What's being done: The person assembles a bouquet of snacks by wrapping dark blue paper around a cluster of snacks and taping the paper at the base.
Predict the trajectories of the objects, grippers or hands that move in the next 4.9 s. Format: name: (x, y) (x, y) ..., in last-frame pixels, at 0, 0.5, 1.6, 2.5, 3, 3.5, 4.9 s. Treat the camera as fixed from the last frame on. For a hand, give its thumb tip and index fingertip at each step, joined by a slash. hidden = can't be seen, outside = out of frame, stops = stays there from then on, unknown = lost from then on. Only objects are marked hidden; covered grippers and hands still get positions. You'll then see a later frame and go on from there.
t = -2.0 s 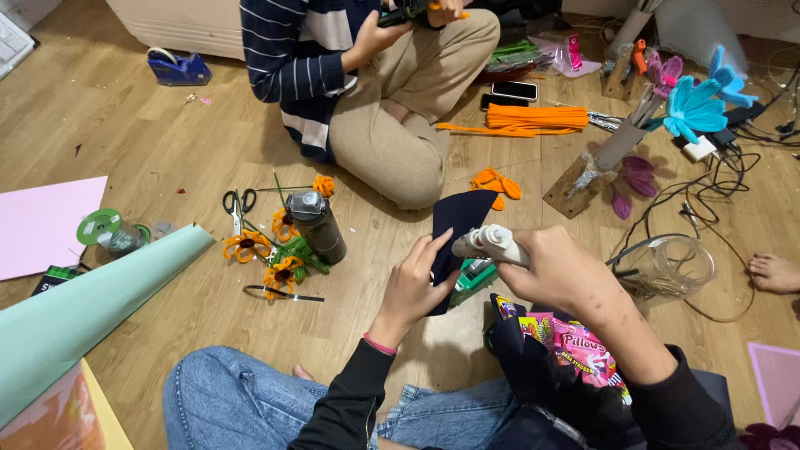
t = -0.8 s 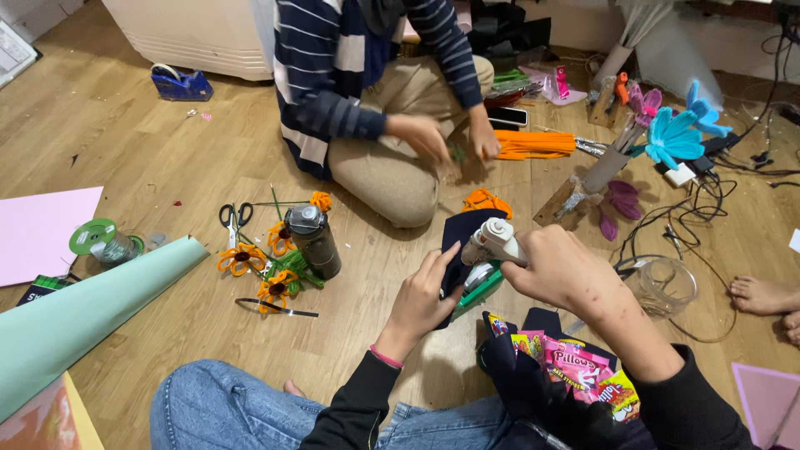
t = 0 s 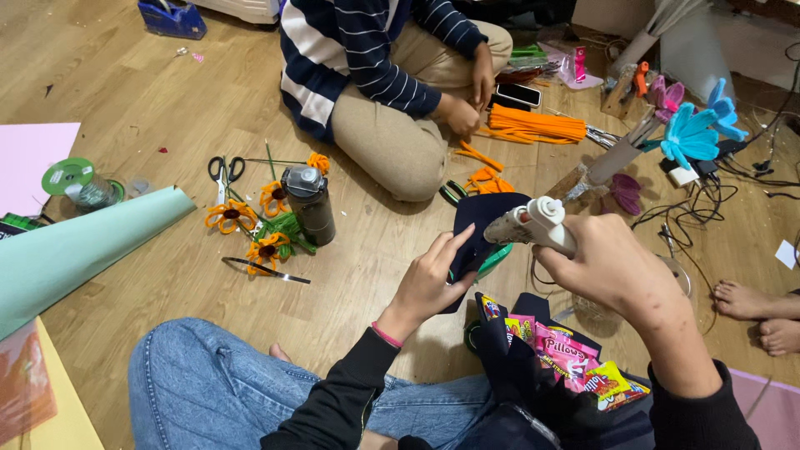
white hot glue gun: (535, 225) (554, 220) (662, 131) (590, 182) (583, 190) stops
folded dark blue paper piece: (475, 240) (477, 238) (380, 209) (420, 207) (490, 262) (478, 304) (464, 322)
left hand: (472, 272)/(472, 227) (480, 269)/(466, 214) (393, 230)/(360, 187) (431, 226)/(402, 178) (492, 291)/(476, 222) (474, 340)/(472, 266) (479, 322)/(466, 308)
right hand: (545, 250)/(576, 260) (560, 250)/(587, 257) (643, 163)/(654, 147) (575, 191)/(596, 195) (511, 282)/(512, 256) (470, 300)/(479, 296) (511, 282)/(511, 281)

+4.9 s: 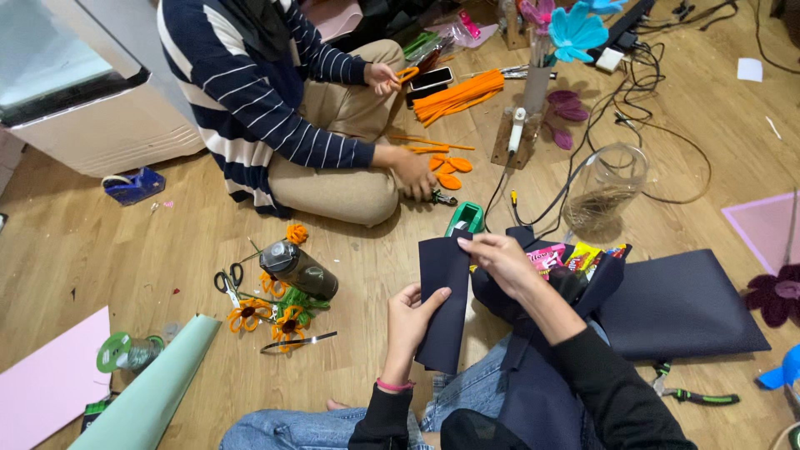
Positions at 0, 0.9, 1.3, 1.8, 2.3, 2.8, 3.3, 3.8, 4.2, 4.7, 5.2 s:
folded dark blue paper piece: (444, 297) (696, 342) (583, 309) (524, 342) (432, 335) (452, 352) (427, 355) (449, 345) (514, 330) (429, 311) (432, 313)
snack bouquet wrapped in dark blue paper: (550, 300) (538, 304) (535, 307) (465, 299) (385, 315) (407, 313) (399, 316) (405, 314) (476, 296) (403, 300) (403, 300)
left hand: (453, 291)/(442, 286) (507, 322)/(506, 336) (544, 334)/(538, 326) (474, 373)/(441, 334) (390, 384)/(376, 362) (399, 393)/(389, 352) (413, 377)/(400, 354) (415, 381)/(406, 361) (448, 378)/(413, 346) (407, 347)/(378, 325) (401, 336)/(364, 337)
right hand: (464, 245)/(466, 244) (696, 343)/(703, 352) (567, 329)/(576, 312) (509, 367)/(515, 336) (411, 360)/(414, 338) (428, 371)/(424, 353) (422, 377)/(425, 357) (432, 367)/(433, 346) (487, 351)/(493, 331) (421, 337)/(427, 322) (428, 332)/(433, 320)

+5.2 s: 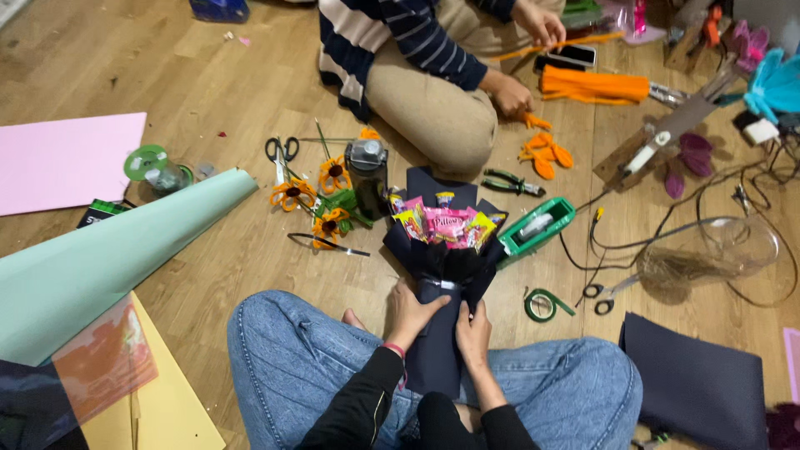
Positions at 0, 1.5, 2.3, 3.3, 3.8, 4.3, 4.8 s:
folded dark blue paper piece: (476, 288) (468, 276) (465, 278) (467, 283) (467, 288) (468, 287) (470, 272)
left hand: (449, 296)/(404, 278) (460, 290)/(456, 283) (452, 285)/(448, 285) (447, 285)/(445, 282) (448, 285)/(445, 283) (446, 288)/(442, 285) (471, 285)/(465, 268)
right hand: (465, 304)/(472, 294) (448, 305)/(462, 286) (452, 295)/(458, 285) (450, 291)/(460, 289) (464, 290)/(471, 286) (458, 291)/(468, 288) (450, 298)/(471, 285)

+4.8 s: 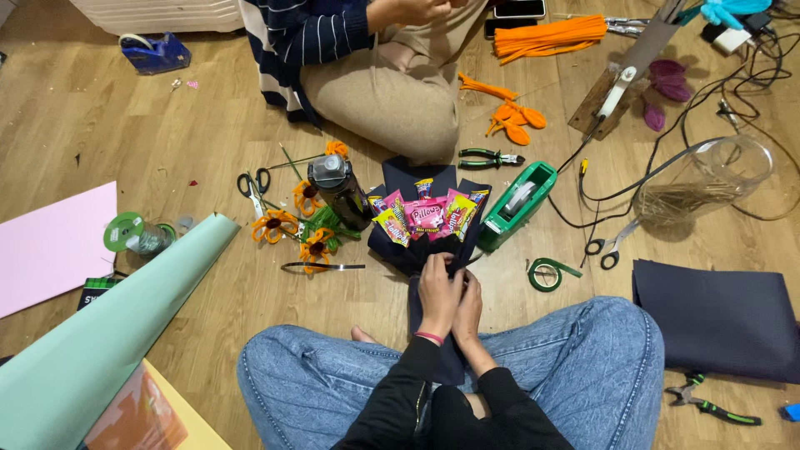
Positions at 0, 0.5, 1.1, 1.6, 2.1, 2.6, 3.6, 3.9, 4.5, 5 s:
dark water bottle: (340, 191) (340, 191) (340, 191) (340, 191) (340, 191) (340, 191) (316, 171) stops
left hand: (462, 273)/(451, 259) (454, 251)/(441, 248) (436, 282)/(428, 279) (441, 297)/(421, 279) (437, 293)/(412, 276) (441, 291)/(421, 275) (337, 185)/(293, 179) (337, 192)/(294, 185) (379, 231)/(364, 223) (455, 290)/(447, 281)
right hand: (449, 289)/(467, 271) (449, 283)/(466, 264) (451, 278)/(460, 270) (435, 284)/(458, 273) (435, 275)/(455, 266) (453, 276)/(458, 271) stops

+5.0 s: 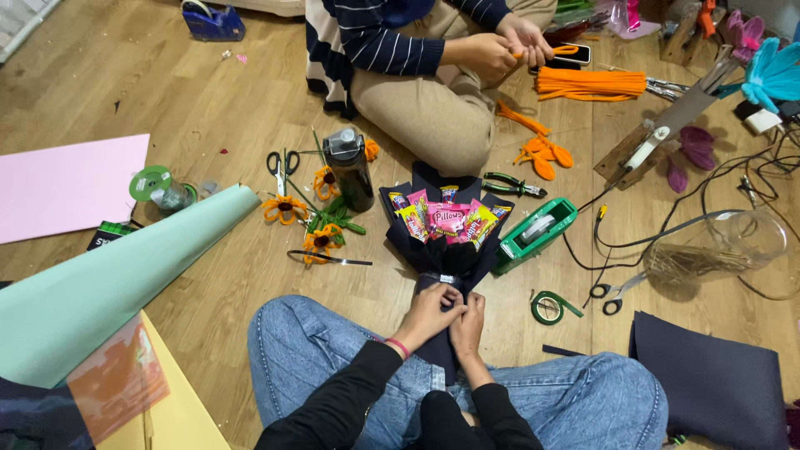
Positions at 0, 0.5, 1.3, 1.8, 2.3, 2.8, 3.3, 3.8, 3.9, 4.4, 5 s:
left hand: (465, 306)/(458, 296) (463, 296)/(459, 293) (448, 287)/(443, 284) (448, 281)/(443, 282) (449, 276)/(447, 276) (446, 277)/(442, 278) (448, 277)/(407, 268) (445, 278)/(411, 269) (446, 277)/(411, 268) (444, 279)/(409, 273) (444, 277)/(437, 277)
right hand: (461, 296)/(464, 294) (462, 298)/(465, 287) (451, 291)/(470, 280) (463, 280)/(476, 279) (462, 284)/(481, 286) (453, 284)/(462, 279) (450, 286)/(466, 284) (449, 284)/(468, 286) (458, 282)/(472, 285) (453, 282)/(467, 280) (445, 283)/(469, 293)

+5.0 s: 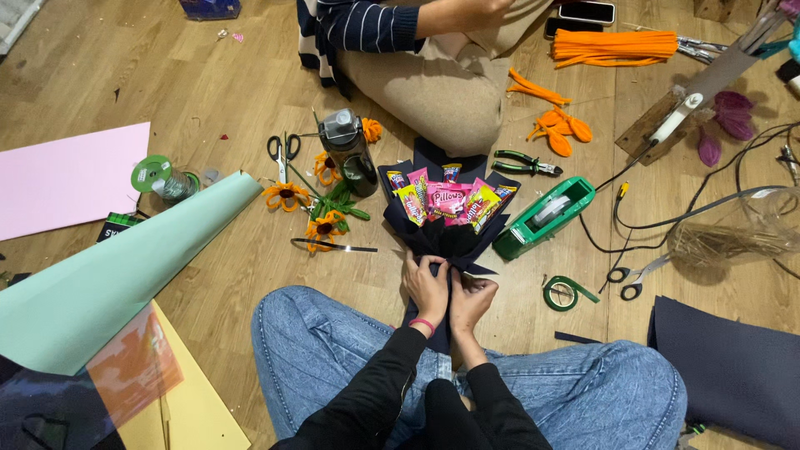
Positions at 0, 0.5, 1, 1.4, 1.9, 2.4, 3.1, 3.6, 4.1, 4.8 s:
folded dark blue paper piece: (470, 269) (468, 277) (466, 266) (468, 267) (461, 281) (461, 284) (471, 263) (471, 265) (473, 270) (475, 273)
right hand: (450, 270)/(475, 280) (453, 275)/(460, 274) (461, 272)/(474, 270) (463, 273)/(482, 268) (455, 255)/(452, 236) (454, 235)/(452, 227) (458, 280)/(477, 269) (460, 270)/(470, 268) (464, 275)/(477, 266) (464, 277)/(474, 269)

